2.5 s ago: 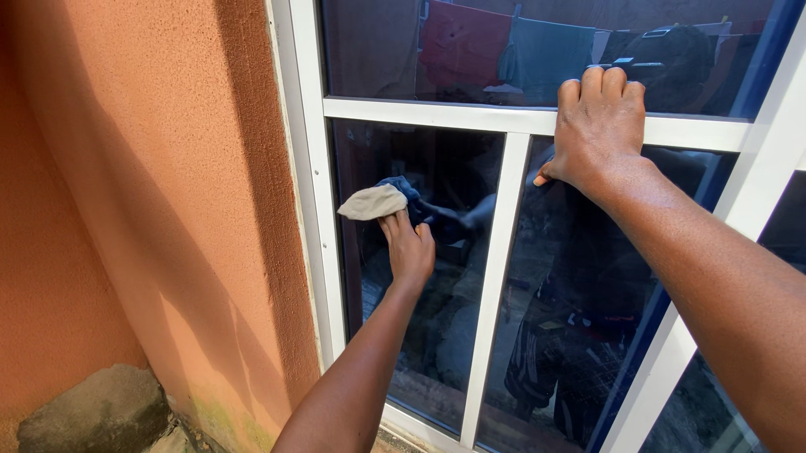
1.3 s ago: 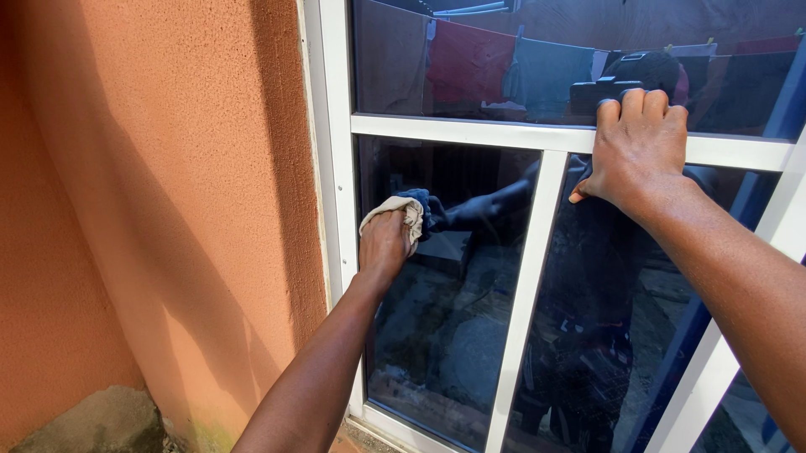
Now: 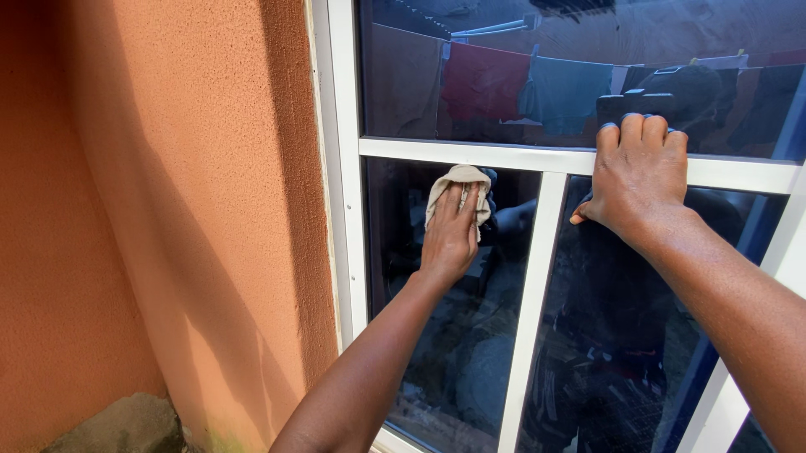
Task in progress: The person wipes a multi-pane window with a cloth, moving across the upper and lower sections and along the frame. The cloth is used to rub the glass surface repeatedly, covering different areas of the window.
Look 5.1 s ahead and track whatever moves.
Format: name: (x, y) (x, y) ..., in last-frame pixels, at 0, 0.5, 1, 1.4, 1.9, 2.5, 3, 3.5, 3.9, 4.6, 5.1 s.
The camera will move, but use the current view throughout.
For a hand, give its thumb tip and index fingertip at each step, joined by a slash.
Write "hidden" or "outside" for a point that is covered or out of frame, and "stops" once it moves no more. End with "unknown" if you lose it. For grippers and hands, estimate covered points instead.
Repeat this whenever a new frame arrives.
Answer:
beige cleaning cloth: (460, 193) (388, 194) (481, 223) (464, 233) (572, 138) (590, 146) (582, 154) (588, 158) (582, 161) (599, 187) (574, 206)
left hand: (474, 225)/(474, 190) (412, 190)/(389, 166) (504, 242)/(492, 207) (501, 235)/(466, 209) (568, 171)/(575, 142) (558, 112)/(553, 117) (528, 139)/(518, 146) (530, 147)/(518, 145) (526, 143)/(515, 143) (529, 152)/(515, 143) (534, 163)/(512, 146)
right hand: (571, 225)/(615, 143) (573, 224)/(617, 141) (577, 225)/(621, 141) (579, 222)/(622, 137) (583, 216)/(626, 135) (624, 157)/(607, 124) (617, 169)/(623, 144) (613, 160)/(599, 117) (582, 186)/(599, 141) (601, 213)/(587, 186) (514, 245)/(559, 204)

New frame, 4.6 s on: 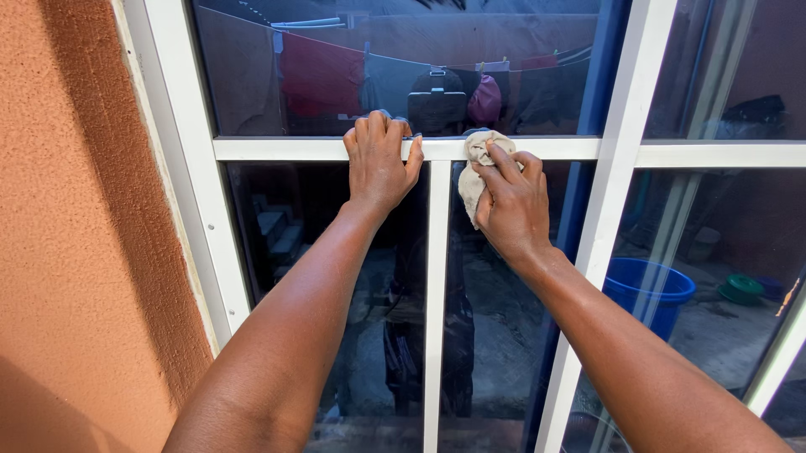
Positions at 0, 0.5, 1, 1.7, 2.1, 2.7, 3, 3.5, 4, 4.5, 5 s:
beige cleaning cloth: (486, 166) (466, 185) (543, 192) (568, 192) (571, 187) (459, 180) (455, 212) (484, 217) (455, 217) (503, 218) (566, 225)
left hand: (423, 140)/(408, 132) (430, 151)/(406, 136) (441, 158)/(408, 138) (446, 163)/(406, 139) (445, 162)/(404, 138) (441, 161)/(400, 138) (440, 162)/(401, 136) (440, 164)/(399, 136) stops
right hand: (491, 188)/(476, 166) (422, 230)/(452, 184) (496, 224)/(532, 188) (544, 228)/(554, 197) (560, 209)/(559, 187) (454, 192)/(456, 175) (457, 232)/(451, 211) (460, 244)/(481, 215) (459, 244)/(451, 221) (466, 256)/(488, 211) (506, 219)/(570, 211)

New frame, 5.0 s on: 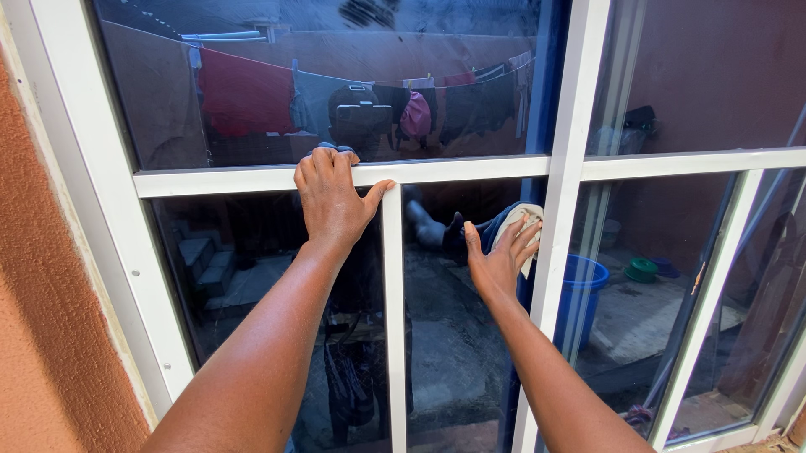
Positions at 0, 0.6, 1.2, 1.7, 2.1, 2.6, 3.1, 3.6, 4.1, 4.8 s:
beige cleaning cloth: (521, 233) (460, 262) (426, 288) (495, 278) (424, 301) (432, 299) (452, 306) (504, 274) (502, 278) (527, 269)
right hand: (466, 232)/(524, 219) (421, 284)/(452, 254) (422, 316)/(415, 283) (492, 301)/(499, 276) (425, 308)/(428, 297) (412, 316)/(434, 293) (408, 339)/(456, 301) (460, 278)/(511, 274) (447, 289)/(498, 272) (485, 235)/(535, 257)

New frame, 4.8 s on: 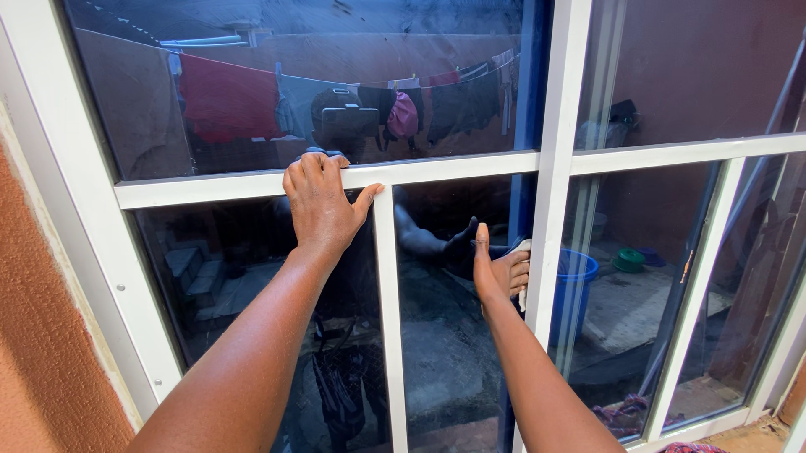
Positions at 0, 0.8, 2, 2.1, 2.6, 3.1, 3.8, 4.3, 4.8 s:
beige cleaning cloth: (523, 264) (411, 296) (408, 306) (408, 287) (474, 193) (452, 200) (420, 247) (412, 210) (494, 260)
right hand: (480, 232)/(530, 251) (406, 300)/(421, 292) (411, 310)/(418, 298) (408, 287)/(414, 276) (459, 209)/(472, 191) (406, 237)/(442, 195) (408, 294)/(413, 258) (393, 265)/(398, 219) (454, 278)/(482, 259)

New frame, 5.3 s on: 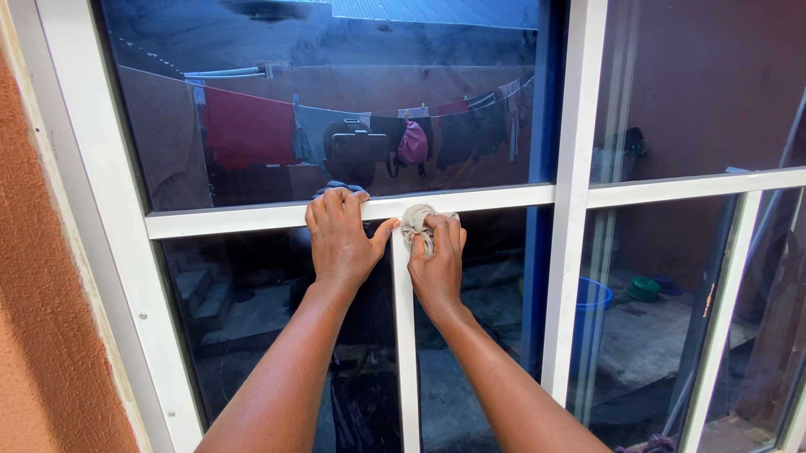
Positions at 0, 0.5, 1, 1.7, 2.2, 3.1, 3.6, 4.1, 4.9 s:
beige cleaning cloth: (422, 225) (420, 224) (439, 232) (448, 220) (444, 210) (312, 183) (463, 154) (297, 157) (349, 108)
left hand: (397, 222)/(362, 194) (395, 221)/(362, 194) (393, 225)/(363, 195) (475, 278)/(460, 232) (440, 222)/(433, 203) (327, 207)/(329, 177) (465, 182)/(486, 155) (325, 177)/(310, 145) (376, 140)/(369, 108)
right hand: (415, 242)/(422, 225) (416, 240)/(416, 225) (436, 243)/(439, 229) (480, 205)/(450, 218) (501, 189)/(485, 200) (528, 73)/(529, 78) (490, 70)/(519, 20) (484, 74)/(512, 23) (483, 76)/(505, 29)

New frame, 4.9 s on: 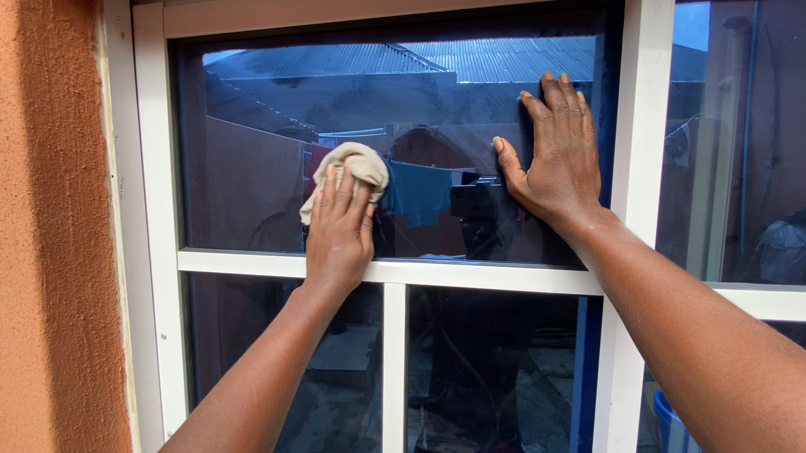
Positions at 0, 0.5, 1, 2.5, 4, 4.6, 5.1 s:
beige cleaning cloth: (349, 176) (443, 129) (434, 47) (231, 218) (182, 181) (178, 82) (150, 36)
left hand: (374, 209)/(372, 176) (475, 169)/(476, 133) (461, 85)/(457, 44) (251, 251)/(246, 217) (250, 202)/(195, 177) (250, 106)/(192, 77) (180, 66)/(169, 43)
right hand: (498, 146)/(526, 96) (508, 138)/(523, 100) (505, 148)/(519, 100) (469, 128)/(514, 67) (431, 102)/(476, 57) stops

